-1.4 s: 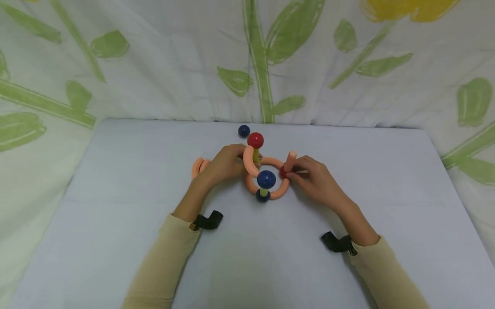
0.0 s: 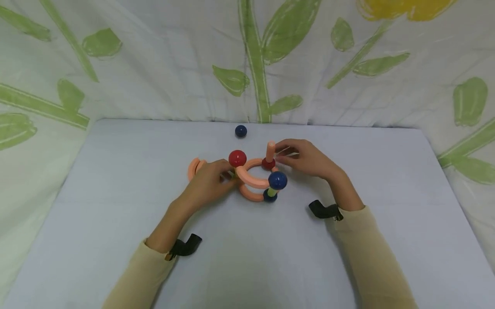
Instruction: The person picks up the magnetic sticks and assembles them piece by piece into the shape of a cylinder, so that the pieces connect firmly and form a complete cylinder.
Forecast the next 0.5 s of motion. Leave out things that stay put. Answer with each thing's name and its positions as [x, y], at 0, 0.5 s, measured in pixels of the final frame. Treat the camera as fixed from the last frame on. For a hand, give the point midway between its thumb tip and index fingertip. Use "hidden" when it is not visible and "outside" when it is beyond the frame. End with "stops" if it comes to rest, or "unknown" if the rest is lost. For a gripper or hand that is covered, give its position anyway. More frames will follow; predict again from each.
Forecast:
right hand: [271, 155] [255, 134]

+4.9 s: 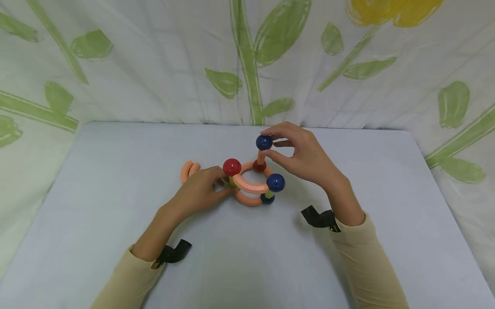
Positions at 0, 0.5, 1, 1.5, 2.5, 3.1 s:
curved peach magnetic stick: [248, 186] [250, 187] [250, 187] [252, 187] [261, 184] [260, 185]
right hand: [261, 147] [273, 142] [281, 181] [263, 197] [269, 189] unknown

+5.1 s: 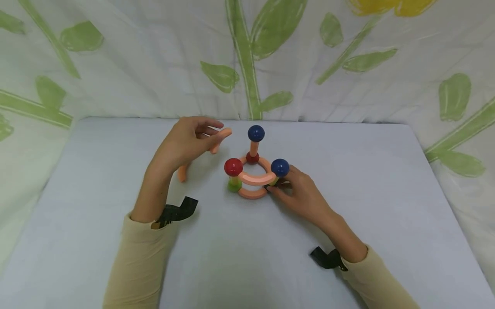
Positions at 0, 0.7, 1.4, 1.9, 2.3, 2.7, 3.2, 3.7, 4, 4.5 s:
curved peach magnetic stick: [257, 180] [257, 180] [257, 180] [257, 180] [257, 180] [257, 180] [257, 180] [262, 179] [263, 178] [267, 172]
dark blue magnetic ball: [256, 133] [256, 133] [256, 133] [256, 133] [256, 133] [256, 133] [256, 133] [249, 133] [244, 134] [239, 133]
curved peach magnetic stick: [219, 138] [231, 141] [234, 142] [235, 142] [235, 143] [234, 143] [234, 143] [231, 147] [228, 149] [227, 152]
left hand: [223, 132] [236, 137] [237, 135] [240, 136] [238, 140] [230, 137] [245, 157] [245, 160] [241, 160] [239, 161]
right hand: [265, 185] [265, 185] [265, 185] [265, 185] [265, 185] [266, 183] [265, 184] [266, 181] [267, 180] [264, 174]

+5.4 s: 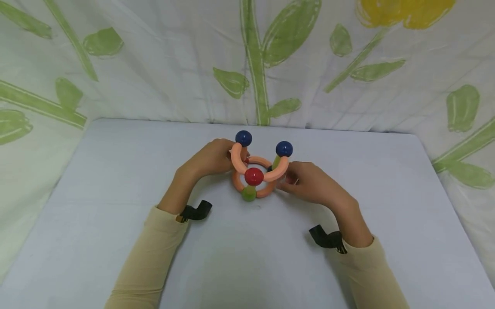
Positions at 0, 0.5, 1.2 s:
right hand: [275, 184] [254, 195] [246, 191]

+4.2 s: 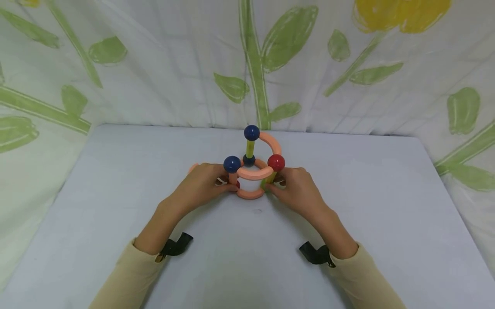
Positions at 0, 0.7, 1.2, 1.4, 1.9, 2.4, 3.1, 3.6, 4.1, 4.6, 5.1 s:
curved peach magnetic stick: [193, 167] [193, 167] [193, 167] [192, 175] [194, 175] [200, 168] [226, 143] [229, 141] [228, 141] [231, 141] [232, 142]
left hand: [233, 190] [232, 191] [194, 165] [186, 167] [193, 171] [202, 163] [228, 138] stops

